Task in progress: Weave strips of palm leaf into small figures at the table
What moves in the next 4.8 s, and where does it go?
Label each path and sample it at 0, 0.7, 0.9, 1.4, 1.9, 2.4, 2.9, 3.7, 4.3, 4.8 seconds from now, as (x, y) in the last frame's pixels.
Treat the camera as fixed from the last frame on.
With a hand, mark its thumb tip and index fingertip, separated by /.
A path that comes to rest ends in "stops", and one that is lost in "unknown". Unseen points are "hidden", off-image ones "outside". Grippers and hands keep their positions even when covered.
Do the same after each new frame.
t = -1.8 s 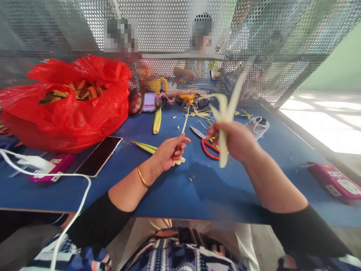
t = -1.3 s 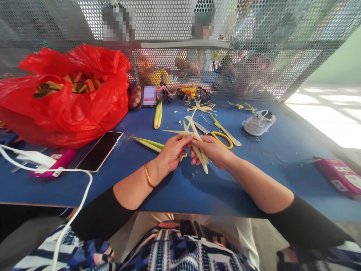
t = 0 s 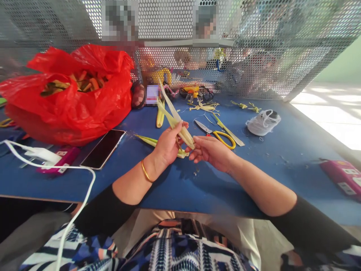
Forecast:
bunch of pale green palm leaf strips: (178, 124) (178, 124) (179, 125) (177, 127) (175, 126) (174, 120) (181, 134) (176, 136) (172, 133) (177, 135)
left hand: (183, 121)/(185, 125) (184, 121)/(185, 123) (186, 122)/(186, 124) (185, 120)/(185, 128) (179, 115)/(182, 132) (181, 116)/(184, 131) (204, 137)/(203, 135) (195, 119)/(194, 127) (186, 116)/(187, 121) (193, 118)/(192, 124)
right hand: (190, 140)/(187, 145) (187, 147)/(189, 140) (187, 145)/(190, 143) (184, 144)/(188, 149) (182, 146)/(188, 154) (188, 145)/(189, 153) (206, 134)/(203, 136) (218, 144)/(215, 136) (199, 141)/(203, 133) (199, 138)/(199, 138)

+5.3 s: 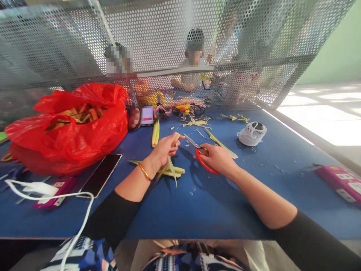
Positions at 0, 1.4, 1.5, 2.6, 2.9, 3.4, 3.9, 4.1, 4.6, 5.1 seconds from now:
bunch of pale green palm leaf strips: (169, 157) (184, 153) (188, 159) (188, 163) (188, 162) (191, 169) stops
scissors with red and yellow handles: (201, 151) (208, 162) stops
left hand: (181, 132)/(184, 139) (180, 135)/(177, 126) (192, 142)/(192, 137) (195, 147)/(194, 156) (199, 151)/(197, 157) (204, 161)/(209, 166) stops
right hand: (194, 155)/(198, 153) (202, 146)/(199, 150) (201, 149)/(199, 154) (240, 145)/(238, 146) (236, 149)/(233, 151) (213, 174)/(207, 176) (239, 152)/(238, 157) (237, 151)/(233, 152) (230, 156)/(226, 155) (235, 150)/(237, 153)

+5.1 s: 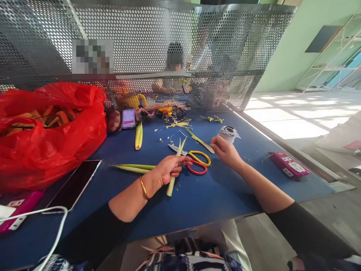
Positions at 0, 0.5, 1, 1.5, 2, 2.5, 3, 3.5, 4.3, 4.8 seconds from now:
bunch of pale green palm leaf strips: (176, 166) (189, 167) (188, 166) (180, 158) (176, 155) (167, 156) (165, 157) (166, 158) stops
scissors with red and yellow handles: (190, 157) (190, 157) (190, 157) (190, 157) (190, 157) (191, 158) (231, 166) (222, 153) (228, 159) (228, 159)
spool of white string: (227, 135) (227, 135) (215, 139) (226, 135) (229, 136) stops
left hand: (186, 158)/(191, 161) (200, 158)/(200, 161) (198, 159)/(199, 160) (187, 151)/(186, 152) (184, 149)/(181, 149) (178, 146)/(175, 148) (175, 147)/(173, 147) (176, 148)/(174, 149) (184, 148)/(178, 153) (181, 146)/(181, 154)
right hand: (212, 145)/(213, 148) (200, 167)/(200, 172) (207, 141)/(213, 137) (229, 139)/(223, 127) (228, 136)/(226, 129) (195, 164)/(192, 161) (227, 165)/(220, 164) (215, 144)/(214, 155) (174, 157)/(169, 150) (186, 135)/(185, 138)

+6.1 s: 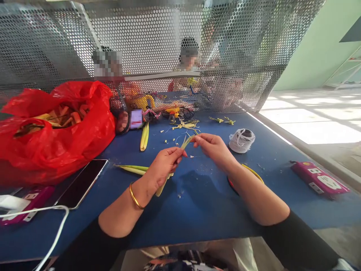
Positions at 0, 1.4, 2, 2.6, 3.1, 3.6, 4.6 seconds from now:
bunch of pale green palm leaf strips: (175, 163) (174, 171) (164, 160) (170, 157) (167, 164) (163, 158) (165, 158)
left hand: (188, 148)/(186, 157) (191, 166)/(192, 176) (178, 147)/(180, 151) (183, 150)/(184, 154) (186, 158)/(185, 163) (177, 148)/(178, 151) (178, 146)/(181, 148)
right hand: (193, 139)/(192, 146) (190, 155)/(197, 156) (183, 155)/(183, 160) (182, 149)/(186, 156) (190, 149)/(194, 156) (180, 158)/(179, 164) (181, 159)/(182, 168)

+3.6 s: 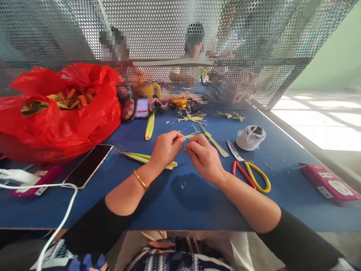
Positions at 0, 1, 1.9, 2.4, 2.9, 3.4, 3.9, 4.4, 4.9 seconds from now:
bunch of pale green palm leaf strips: (169, 148) (171, 148) (170, 146) (176, 149) (172, 155) (174, 171) (174, 191) (172, 190) (172, 195)
left hand: (184, 139)/(185, 143) (186, 137)/(188, 140) (183, 137)/(185, 140) (194, 143)/(193, 148) (184, 143)/(188, 148) (184, 159)/(186, 162) (179, 167)/(181, 172) (181, 159)/(178, 165) (178, 156)/(175, 162)
right hand: (187, 149)/(185, 155) (189, 150)/(189, 159) (189, 145)/(189, 150) (198, 137)/(200, 140) (190, 144)/(190, 150) (191, 151)/(192, 157) (190, 161)/(193, 167) (188, 164)/(188, 171) (192, 171)/(193, 178)

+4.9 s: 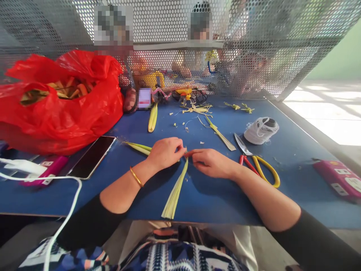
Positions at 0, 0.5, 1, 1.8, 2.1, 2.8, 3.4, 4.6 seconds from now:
bunch of pale green palm leaf strips: (177, 188) (180, 192) (180, 191) (179, 189) (178, 186) (179, 185) (175, 182) (174, 178)
left hand: (183, 149)/(180, 154) (197, 159)/(194, 159) (193, 163)/(195, 159) (197, 157)/(193, 157) (194, 153)/(191, 153) (196, 158)/(194, 156) (186, 150)/(192, 147) (190, 148)/(191, 151)
right hand: (197, 164)/(198, 171) (195, 163)/(193, 170) (195, 149)/(198, 155) (194, 156)/(193, 158) (194, 156)/(196, 158) (198, 150)/(196, 145) (194, 152)/(193, 149) (195, 151)/(195, 149)

